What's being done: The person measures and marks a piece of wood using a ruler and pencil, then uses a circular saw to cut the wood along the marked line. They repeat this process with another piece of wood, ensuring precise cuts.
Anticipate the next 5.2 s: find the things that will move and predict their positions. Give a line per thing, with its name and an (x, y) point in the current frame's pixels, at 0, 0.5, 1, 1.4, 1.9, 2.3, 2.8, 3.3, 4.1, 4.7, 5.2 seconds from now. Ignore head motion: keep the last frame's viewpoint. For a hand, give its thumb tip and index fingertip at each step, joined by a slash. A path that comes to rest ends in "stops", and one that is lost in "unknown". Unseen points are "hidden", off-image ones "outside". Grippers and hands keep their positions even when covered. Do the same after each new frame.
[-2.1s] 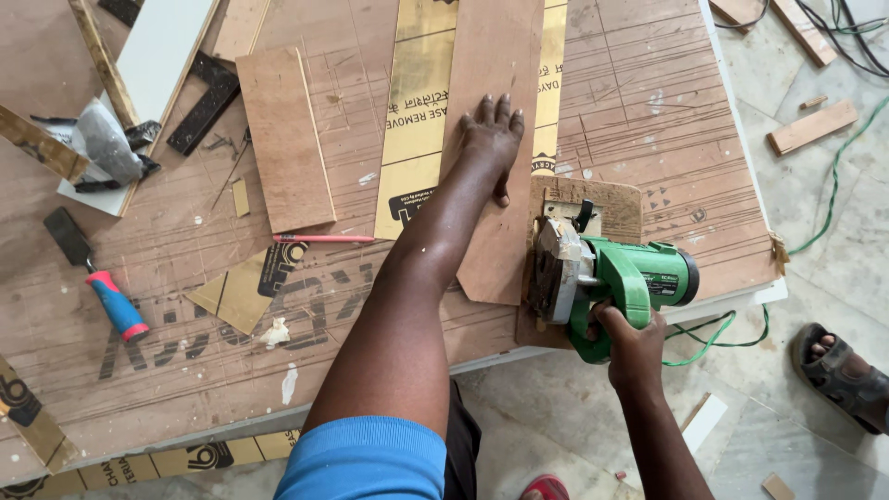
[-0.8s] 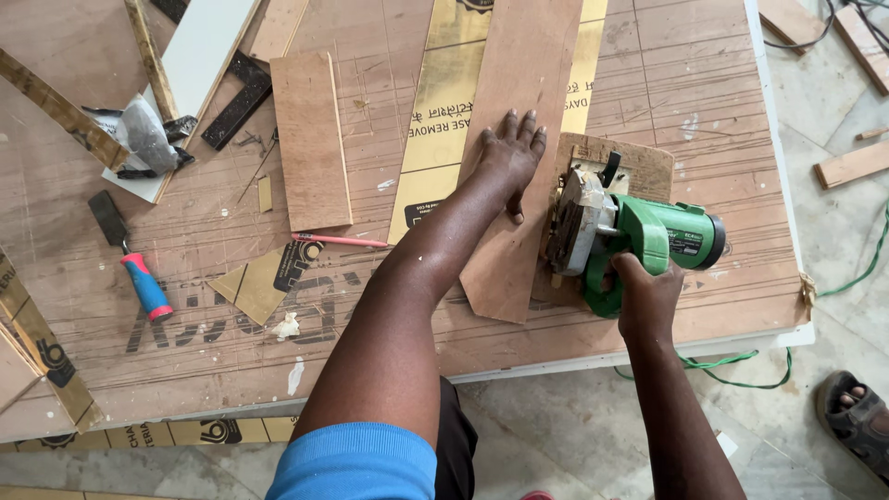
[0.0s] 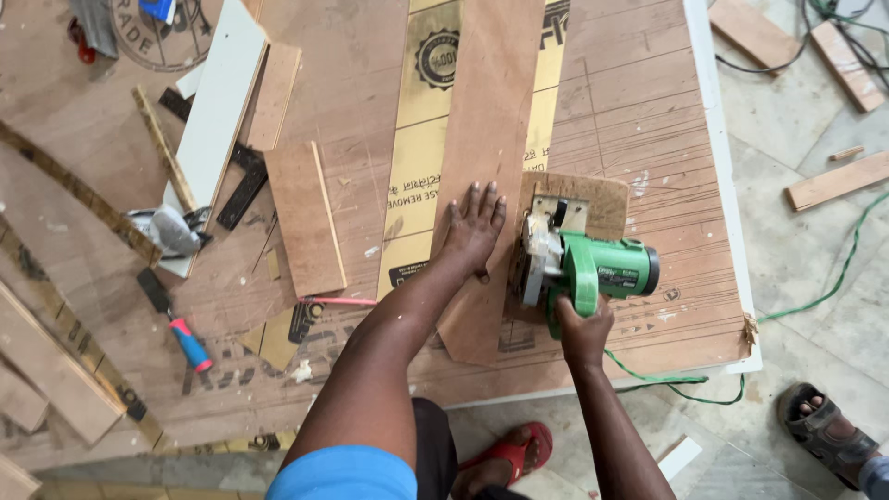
green circular saw: (581, 264) (584, 236) (582, 221) (572, 227) (560, 255) (571, 208) (578, 177) (580, 166) (587, 144) (587, 131) (589, 117)
long plywood plank: (490, 139) (494, 124) (494, 112) (481, 126) (490, 94) (487, 84) (488, 70) (497, 45) (490, 37) (493, 31) (491, 25)
left hand: (484, 283)/(501, 196) (483, 277)/(502, 191) (488, 221)/(502, 180) (478, 111)/(486, 54) (493, 40)/outside (499, 38)/outside (503, 36)/outside (505, 34)/outside outside outside outside
right hand: (562, 296)/(564, 296) (559, 273)/(562, 275) (557, 257)/(562, 260) (546, 278)/(555, 273) (534, 307)/(540, 297) (546, 255)/(550, 253) (554, 221)/(558, 223) (553, 211)/(557, 211) (558, 187)/(561, 187) (557, 175)/(562, 174) (560, 162)/(562, 162)

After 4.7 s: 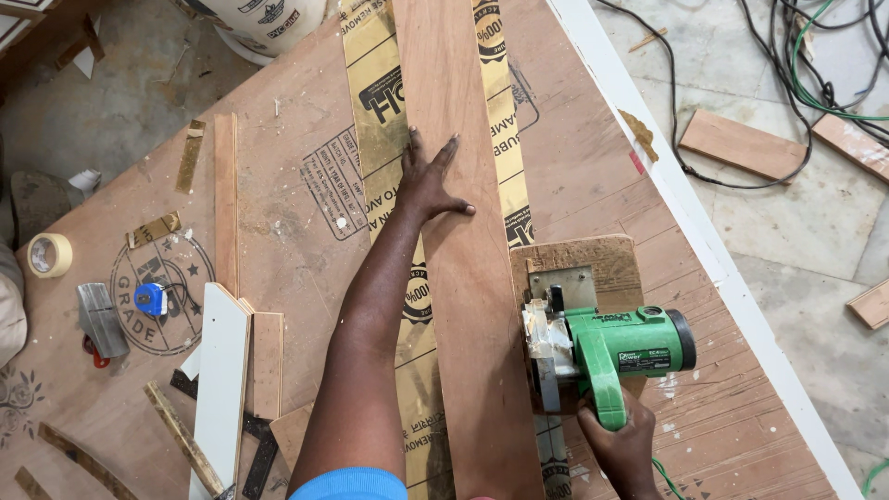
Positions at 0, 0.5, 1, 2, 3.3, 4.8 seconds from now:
green circular saw: (600, 342) (596, 328) (594, 317) (584, 288) (569, 222) (549, 138)
long plywood plank: (468, 250) (464, 247) (463, 244) (457, 235) (453, 224) (455, 227)
left hand: (472, 218)/(454, 134) (470, 218)/(453, 133) (467, 208)/(453, 129) (455, 196)/(447, 101) stops
right hand: (583, 408)/(588, 402) (580, 393)/(584, 390) (579, 379)/(582, 377) (574, 350)/(577, 347) (559, 275)/(563, 280) (541, 177)/(543, 182)

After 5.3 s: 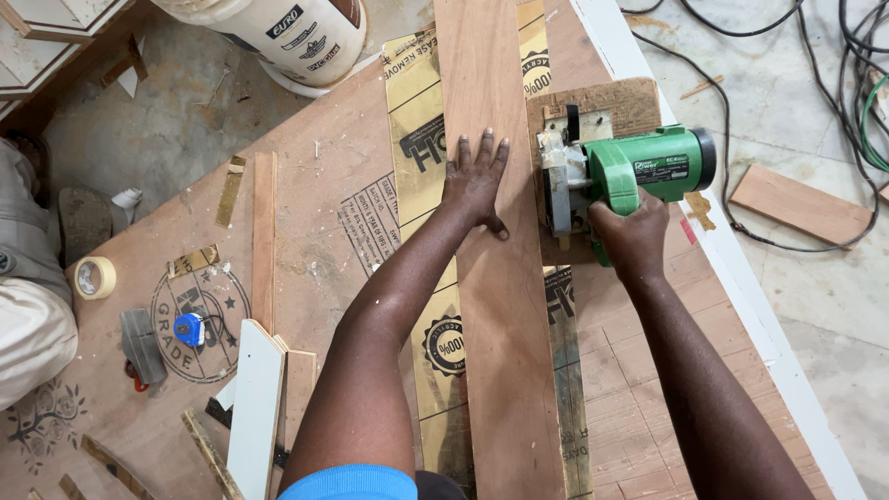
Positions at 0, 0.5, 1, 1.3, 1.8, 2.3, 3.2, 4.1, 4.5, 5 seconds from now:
green circular saw: (615, 167) (611, 134) (613, 102) (612, 94) (597, 89) (587, 70) (585, 26) outside outside outside
long plywood plank: (500, 271) (497, 256) (497, 232) (495, 215) (481, 209) (469, 204) (458, 181) (441, 155) (434, 160) (439, 165)
left hand: (501, 243)/(502, 141) (500, 240)/(502, 138) (504, 226)/(502, 129) (505, 204)/(508, 109) (503, 196)/(499, 93) (501, 198)/(496, 94) (502, 194)/(500, 90) (502, 181)/(498, 81) stops
right hand: (601, 206)/(602, 208) (597, 172)/(598, 178) (596, 151)/(599, 152) (597, 143)/(598, 147) (587, 135)/(589, 139) (580, 115)/(581, 116) (579, 64)/(578, 62) outside outside outside

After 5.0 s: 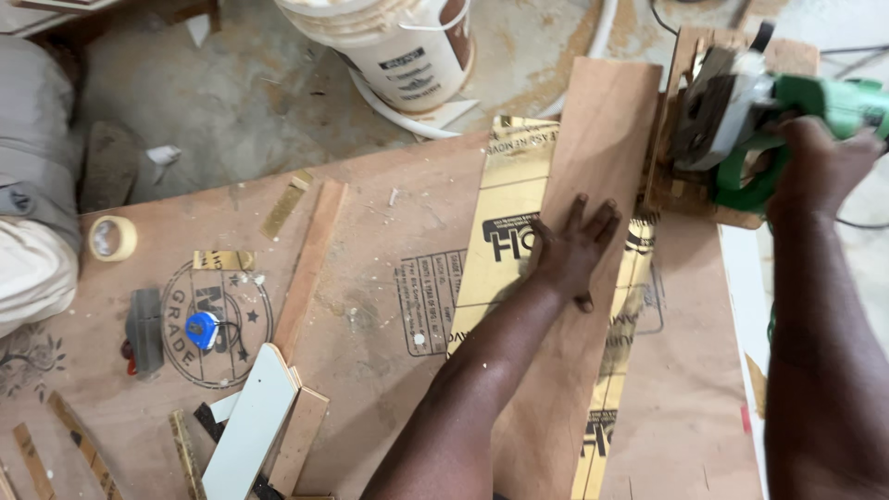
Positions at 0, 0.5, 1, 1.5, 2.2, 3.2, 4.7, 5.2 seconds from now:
green circular saw: (767, 122) outside outside outside outside outside stops
long plywood plank: (567, 319) (572, 318) (558, 358) (578, 434) outside stops
long narrow gold laminate strip: hidden (588, 364) (588, 364) (588, 364) (588, 364) outside outside outside
left hand: (587, 310)/(619, 212) (572, 376)/(602, 316) (529, 472)/(577, 385) (562, 469)/(589, 413) outside outside outside outside
right hand: (792, 127)/(803, 108) outside outside outside outside outside outside outside

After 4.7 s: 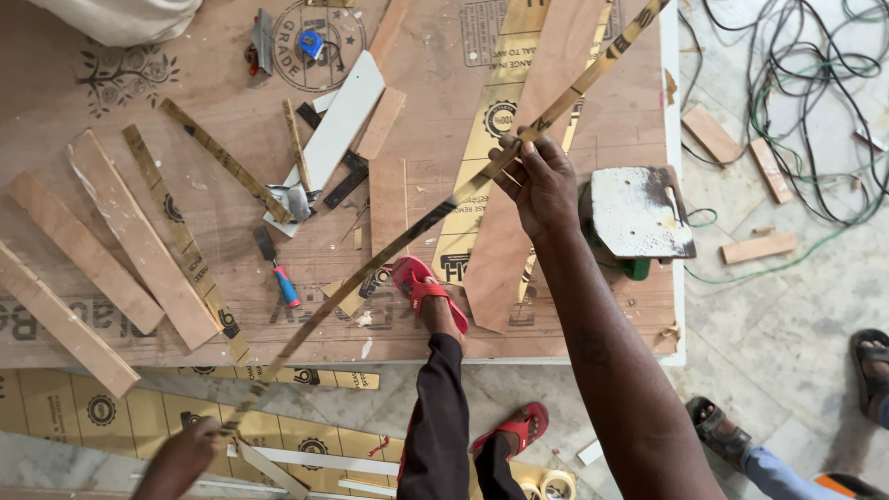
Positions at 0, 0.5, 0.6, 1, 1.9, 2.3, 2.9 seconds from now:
long plywood plank: (528, 132) (528, 132) (528, 132) (528, 132) (528, 132) (523, 196) (523, 215)
wide gold laminate sheet: (493, 118) (493, 118) (493, 118) (493, 118) (493, 118) (481, 182) (480, 209)
long narrow gold laminate strip: (465, 192) (372, 124) (336, 87) hidden hidden hidden hidden
left hand: (228, 440)/(229, 429) (317, 321)/(325, 326) (306, 230)/(313, 239) (332, 90)/(309, 77) (476, 268)/(458, 233) (462, 263)/(455, 224) (455, 288)/(447, 267)
right hand: (530, 146)/(521, 133) (416, 28)/(411, 18) outside (471, 144)/(472, 139) (527, 282)/(539, 257) (520, 273)/(537, 242) (473, 285)/(523, 266)

